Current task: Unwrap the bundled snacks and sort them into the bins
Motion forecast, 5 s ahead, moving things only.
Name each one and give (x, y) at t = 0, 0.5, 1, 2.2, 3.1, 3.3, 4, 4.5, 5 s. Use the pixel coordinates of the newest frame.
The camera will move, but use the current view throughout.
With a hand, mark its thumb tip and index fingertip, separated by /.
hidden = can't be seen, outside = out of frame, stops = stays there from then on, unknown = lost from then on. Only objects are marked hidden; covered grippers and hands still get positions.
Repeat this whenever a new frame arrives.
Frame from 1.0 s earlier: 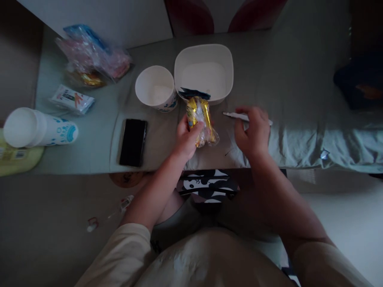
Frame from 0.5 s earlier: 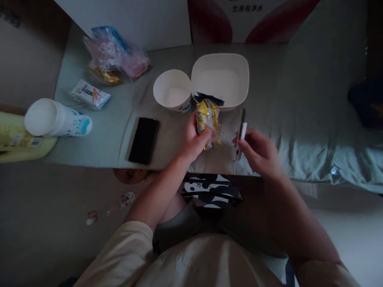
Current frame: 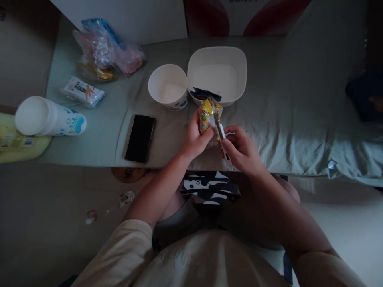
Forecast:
yellow snack bars: (209, 116) (209, 118) (205, 115) (189, 113) (204, 123) (206, 125) (215, 130) (219, 128) (218, 134)
clear plastic wrap: (211, 130) (211, 131) (208, 130) (198, 127) (207, 133) (210, 136) (218, 145) (219, 148) (203, 136)
white utility knife: (222, 137) (222, 135) (220, 136) (229, 147) (265, 124) stops
left hand: (217, 126)/(209, 109) (216, 128)/(209, 111) (212, 123)/(206, 109) (195, 117)/(188, 98) (199, 112)/(191, 109) (189, 107)/(196, 109) (207, 118)/(215, 120) (214, 125)/(215, 125) (185, 108)/(201, 119)
right hand: (220, 139)/(221, 135) (219, 140)/(220, 136) (219, 143)/(219, 139) (229, 152)/(227, 153) (215, 145)/(210, 140) (220, 150)/(217, 153) unknown

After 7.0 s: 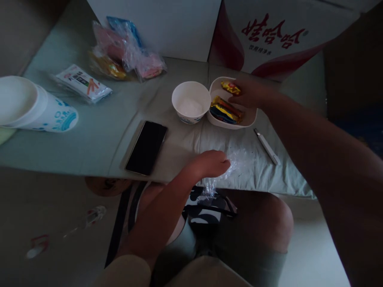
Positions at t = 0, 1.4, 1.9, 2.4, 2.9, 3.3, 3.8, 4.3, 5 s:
clear plastic wrap: (230, 169) (234, 168) (234, 165) (233, 155) (240, 161) (239, 158) (243, 149) (282, 160) (238, 156)
left hand: (227, 162)/(221, 173) (229, 161)/(224, 169) (229, 161)/(223, 170) (220, 138)/(230, 154) (224, 132)/(223, 129) (220, 138)/(219, 131) (199, 116)/(190, 111) (215, 141)/(201, 131) (212, 143)/(198, 126)

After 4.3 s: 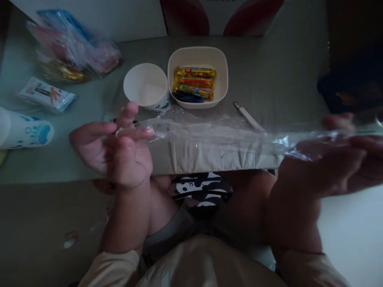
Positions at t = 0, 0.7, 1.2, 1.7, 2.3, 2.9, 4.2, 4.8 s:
clear plastic wrap: (224, 137) (210, 139) (212, 134) (210, 145) (196, 153) (205, 136) (211, 152) (208, 138)
left hand: (127, 132)/(113, 122) (179, 130)/(165, 115) (179, 129)/(180, 127) (177, 129)/(180, 128) (176, 118)/(192, 124) (203, 137)/(200, 142) (200, 145)/(196, 148) (194, 129)/(197, 130)
right hand: (342, 130)/(305, 137) (255, 123)/(262, 110) (250, 122)/(258, 109) unknown

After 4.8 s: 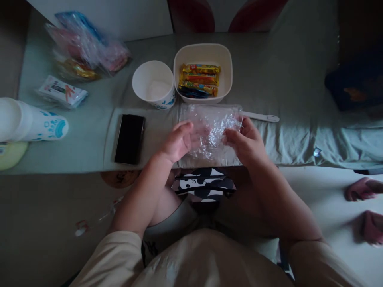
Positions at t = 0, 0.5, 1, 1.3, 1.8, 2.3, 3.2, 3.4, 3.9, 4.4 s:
clear plastic wrap: (211, 132) (211, 133) (213, 129) (212, 130) (209, 131) (207, 123) (213, 128) (210, 133) (211, 138) (209, 134)
left hand: (197, 122)/(201, 124) (204, 126)/(202, 122) (203, 137)/(203, 128) (194, 126)/(194, 123) (198, 132)/(194, 122) (193, 123)/(181, 108) (213, 131)/(207, 137) (211, 130)/(205, 128) (211, 138)/(200, 138) (210, 142)/(200, 127)
right hand: (224, 130)/(229, 121) (218, 132)/(214, 133) (225, 126)/(223, 127) (234, 128)/(231, 128) (228, 128)/(232, 121) (225, 127)/(234, 131) (217, 131)/(222, 131) (215, 134)/(218, 135) (217, 134)/(220, 136) (210, 140)/(216, 124)

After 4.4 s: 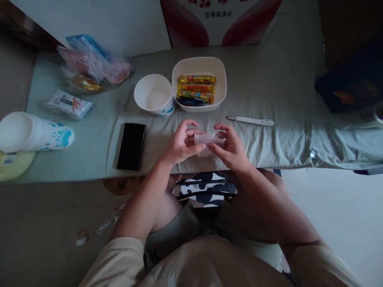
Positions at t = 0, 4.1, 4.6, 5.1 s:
pink snack bundle in loose plastic: (78, 61) (74, 116) (139, 117) (228, 118)
left hand: (208, 147)/(198, 133) (212, 136)/(216, 136) unknown
right hand: (208, 145)/(213, 129) (94, 111)/(108, 106) unknown

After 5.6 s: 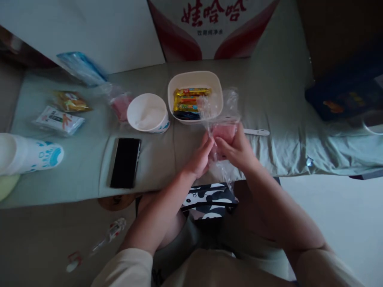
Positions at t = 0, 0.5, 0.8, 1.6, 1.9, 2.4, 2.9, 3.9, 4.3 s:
pink snack bundle in loose plastic: (223, 137) (220, 137) (212, 144) (222, 130) (217, 129) (225, 125) (206, 137) (195, 141) (190, 142)
left hand: (214, 134)/(218, 127) (222, 143)/(221, 136) (216, 152)/(214, 146) (215, 145)/(218, 141) (216, 146)/(214, 143) (205, 142)/(210, 139) (200, 132)/(217, 137) (184, 128)/(203, 126) (189, 132)/(199, 129)
right hand: (215, 138)/(223, 128) (218, 143)/(217, 129) (213, 152)/(204, 132) (215, 135)/(232, 107) (217, 133)/(230, 109) (221, 133)/(234, 106) unknown

